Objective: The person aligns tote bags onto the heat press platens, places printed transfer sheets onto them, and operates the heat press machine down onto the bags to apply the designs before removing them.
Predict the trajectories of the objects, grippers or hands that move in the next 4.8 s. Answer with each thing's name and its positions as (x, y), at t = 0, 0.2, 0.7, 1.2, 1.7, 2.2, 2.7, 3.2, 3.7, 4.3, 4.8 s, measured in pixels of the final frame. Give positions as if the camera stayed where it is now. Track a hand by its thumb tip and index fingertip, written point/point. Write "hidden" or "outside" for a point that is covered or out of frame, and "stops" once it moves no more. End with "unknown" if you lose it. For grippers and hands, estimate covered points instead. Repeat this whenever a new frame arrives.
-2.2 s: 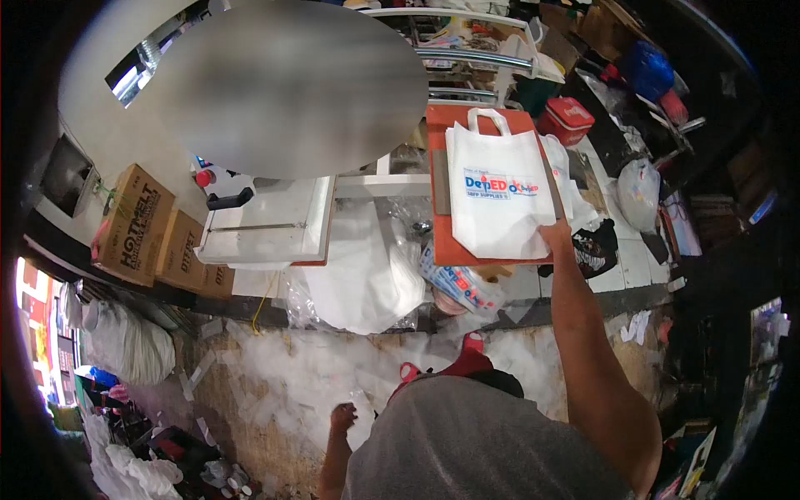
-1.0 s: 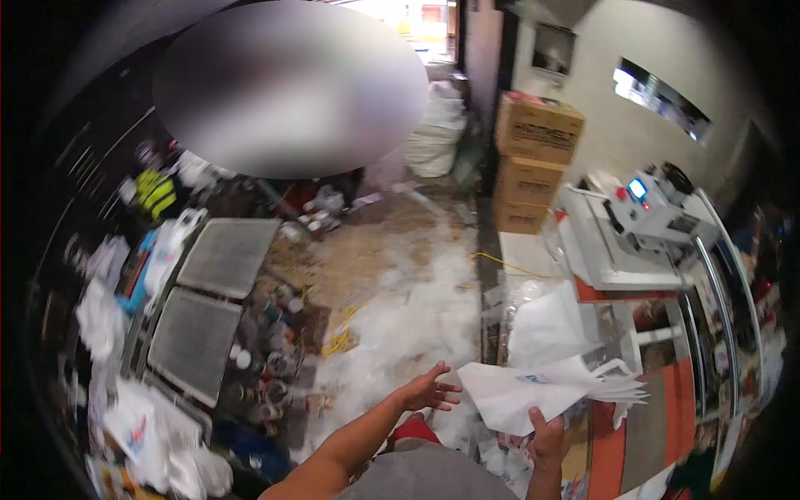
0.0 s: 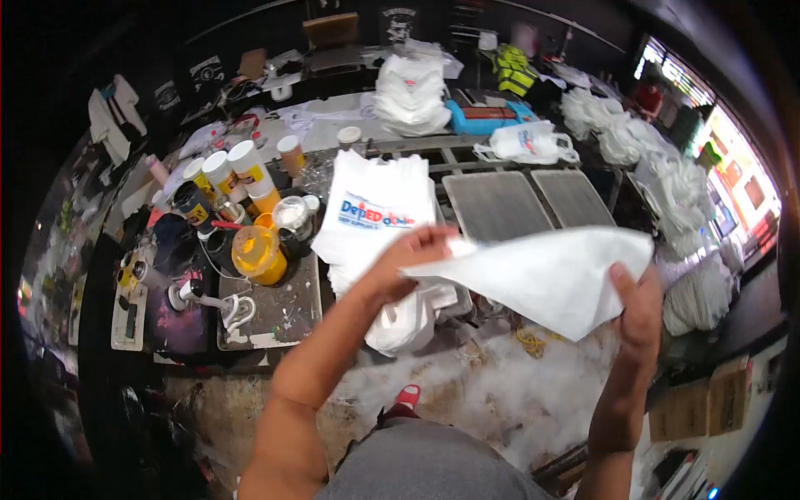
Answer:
bunch of printed white tote bags: (550, 272) (442, 181) (375, 227) (375, 233) (384, 231) (387, 231) (387, 229) (387, 227) (386, 224) (386, 224) hidden
left hand: (447, 246)/(454, 231) (328, 149)/(327, 126) (320, 233)/(318, 224) (325, 231)/(318, 230) (338, 236)/(331, 248) (345, 191)/(335, 196) (331, 232)/(322, 227) (337, 197)/(330, 198) (332, 251)/(325, 245) (389, 220)/(388, 208) (581, 421)/(585, 418)
right hand: (616, 264)/(608, 242) (559, 176)/(553, 147) (426, 243)/(434, 240) (418, 210)/(430, 207) (429, 197)/(432, 188) (421, 184)/(429, 180) (442, 211)/(446, 206) (436, 233)/(443, 223) (440, 251)/(453, 239) (532, 369)/(530, 364) outside

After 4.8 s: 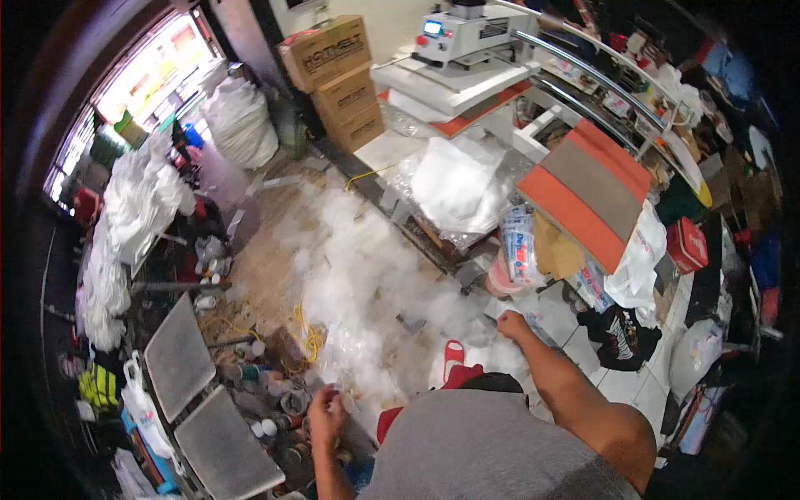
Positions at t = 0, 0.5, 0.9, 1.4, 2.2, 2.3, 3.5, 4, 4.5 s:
white tote bag: (452, 184) (452, 184) (447, 198) (441, 198) (469, 172) (475, 167) (589, 194) stops
left hand: (337, 396)/(333, 385) (345, 354)/(349, 360) (317, 238)/(324, 243) (336, 232)/(335, 235) (439, 145)/(444, 157) (451, 136)/(455, 140) (569, 160)/(573, 154) stops
right hand: (498, 317)/(500, 318) (498, 225)/(503, 233) (489, 181)/(494, 188) (483, 181)/(486, 188) (509, 149)/(523, 146) (518, 157)/(532, 157) (624, 206)/(623, 203) (628, 202)/(631, 199) (627, 200)/(630, 198)

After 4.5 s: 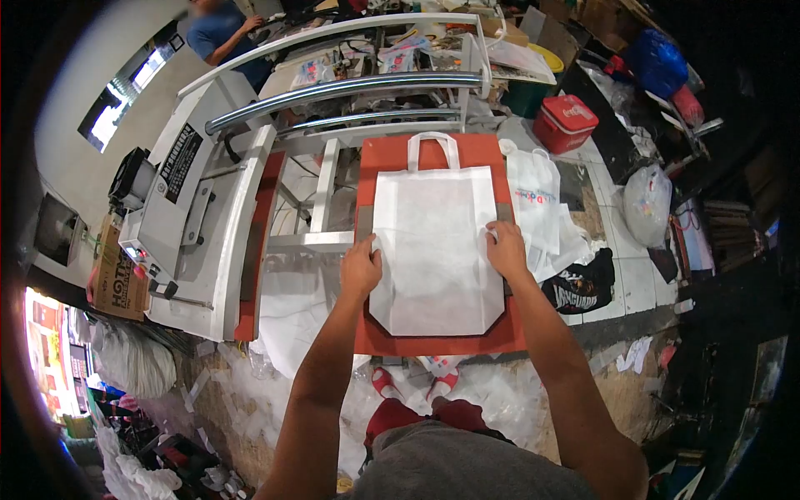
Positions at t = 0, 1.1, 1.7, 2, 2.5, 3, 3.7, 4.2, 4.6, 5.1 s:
left hand: (378, 251)/(374, 235) (381, 304)/(373, 284) (370, 309)/(363, 314) (371, 317)/(363, 324) (407, 267)/(406, 245) (384, 268)/(372, 243) (336, 470)/(329, 462) (332, 482)/(329, 478) (333, 475)/(329, 469) (341, 474)/(337, 469)
right hand: (489, 232)/(490, 224) (498, 299)/(508, 279) (501, 303)/(508, 306) (501, 310)/(509, 314) (455, 259)/(455, 243) (488, 273)/(493, 250) (428, 359)/(437, 335) (429, 352)/(441, 331) (429, 354)/(442, 338) (423, 353)/(440, 326)

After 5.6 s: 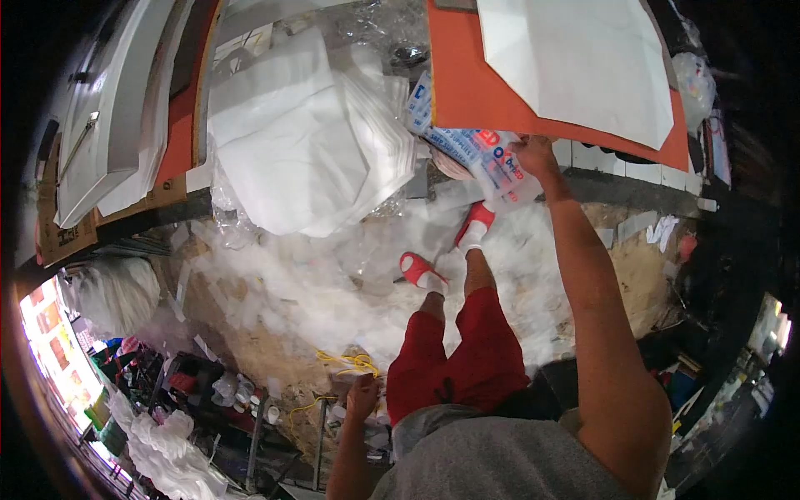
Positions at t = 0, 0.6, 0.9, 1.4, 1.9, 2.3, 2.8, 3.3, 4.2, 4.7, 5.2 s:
printed transfer sheet: (494, 162) (490, 351) (634, 109) outside outside outside outside outside outside hidden hidden
white heat press head with control box: (106, 100) (106, 100) (106, 100) (106, 100) (106, 100) (106, 100) (106, 100) (117, 39) outside outside outside
left hand: (378, 379)/(371, 373) (481, 333)/(474, 291) (536, 87)/(519, 59) outside outside outside (349, 193)/(341, 172) (263, 339)/(262, 334) (273, 281)/(272, 276) (256, 271)/(260, 267) (129, 239)/(135, 242)
right hand: (512, 139)/(514, 128) (520, 306)/(509, 293) (696, 106)/(688, 73) (673, 36)/(676, 18) (653, 40)/(653, 17) (652, 42)/(652, 18) (662, 9)/outside unknown

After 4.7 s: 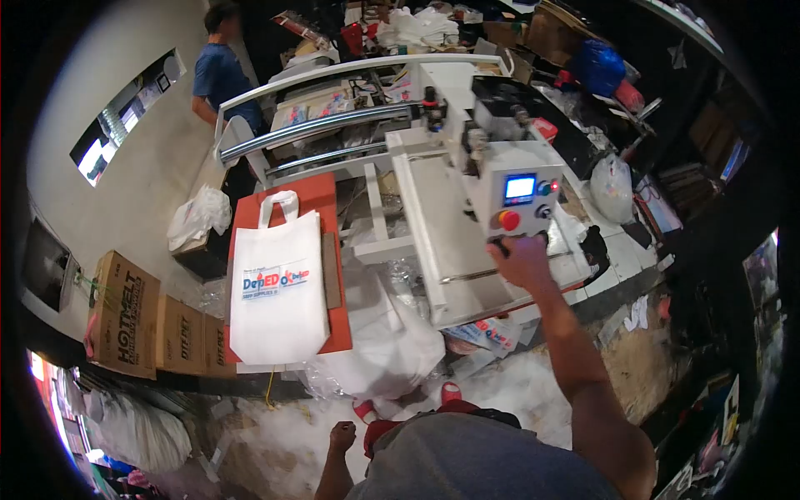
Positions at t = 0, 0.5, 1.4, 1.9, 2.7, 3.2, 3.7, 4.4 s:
white heat press head with control box: (500, 206) (520, 208) stops
clear transfer film: (275, 279) (275, 279) (279, 277) (258, 392) hidden hidden hidden hidden
white tote bag: (381, 344) (381, 344) (381, 344) (381, 344) (385, 344) (389, 344) (380, 377) hidden
left hand: (352, 421)/(351, 420) (234, 388)/(236, 392) (260, 273)/(256, 270) (248, 403)/(248, 406) (287, 397)/(289, 399) (261, 396)/(263, 399) (278, 452)/(277, 452) (311, 494)/(314, 496)
right hand: (489, 246)/(504, 250) (433, 309)/(435, 304) (315, 297)/(330, 274) (319, 294)/(332, 274) (430, 359)/(439, 356) (392, 338)/(405, 328) (389, 325)/(401, 319) (354, 327)/(361, 321)

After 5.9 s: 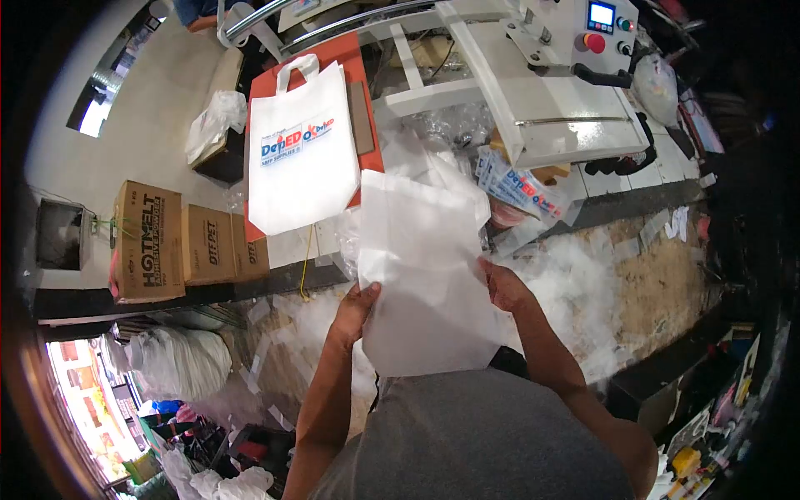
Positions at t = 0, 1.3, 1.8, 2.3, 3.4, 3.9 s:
white tote bag: (425, 275) (288, 149) (194, 87) (286, 145) stops
left hand: (375, 280)/(380, 273) (254, 156)/(256, 147) (153, 150)/(147, 124) (252, 153)/(250, 136) (261, 150)/(255, 134) (293, 144)/(286, 124)
right hand: (481, 259)/(466, 261) (334, 107)/(333, 102) (268, 44)/(254, 35) (335, 106)/(332, 98) (305, 138)/(313, 109) (306, 121)/(321, 105)

